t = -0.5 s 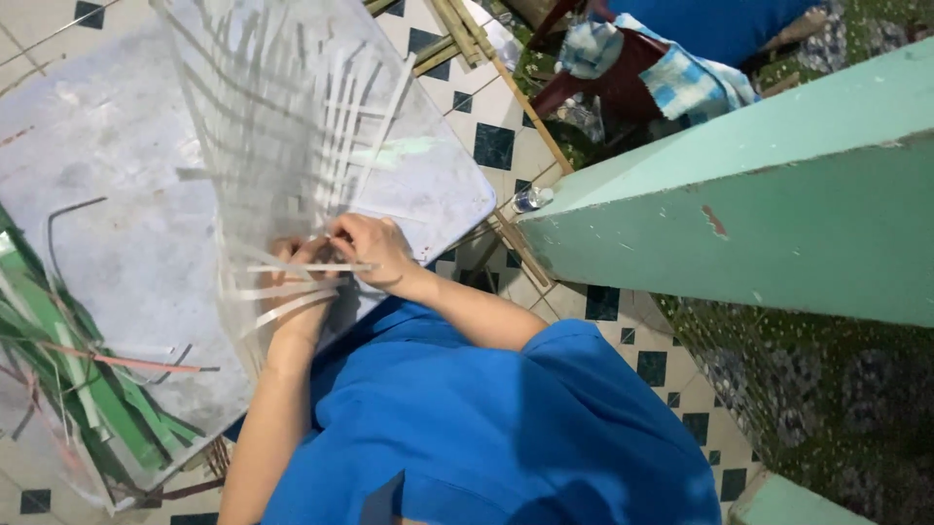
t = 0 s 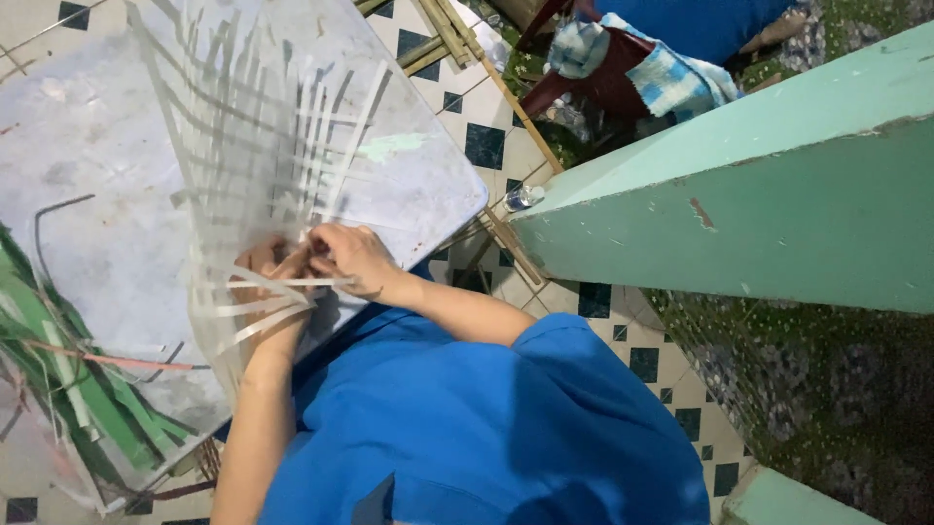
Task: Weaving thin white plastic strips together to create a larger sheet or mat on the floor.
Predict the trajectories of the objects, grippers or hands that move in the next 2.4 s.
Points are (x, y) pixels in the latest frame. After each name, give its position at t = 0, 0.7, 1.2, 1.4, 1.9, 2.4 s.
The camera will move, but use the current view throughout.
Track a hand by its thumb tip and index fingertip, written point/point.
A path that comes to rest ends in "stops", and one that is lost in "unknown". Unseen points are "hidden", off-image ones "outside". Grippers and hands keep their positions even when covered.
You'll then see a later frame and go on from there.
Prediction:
woven white plastic strip mat: (255, 182) (293, 194) (270, 198) (271, 199) (265, 197) (265, 194)
left hand: (307, 267)/(310, 246) (331, 261)/(323, 258) (330, 270)/(314, 262) (316, 272)/(316, 253) (314, 272)/(312, 259) (337, 267)/(322, 252)
right hand: (310, 261)/(311, 240) (349, 239)/(349, 212) (343, 235)/(341, 218) (343, 236)/(341, 220) (338, 237)/(334, 220) (340, 233)/(333, 220)

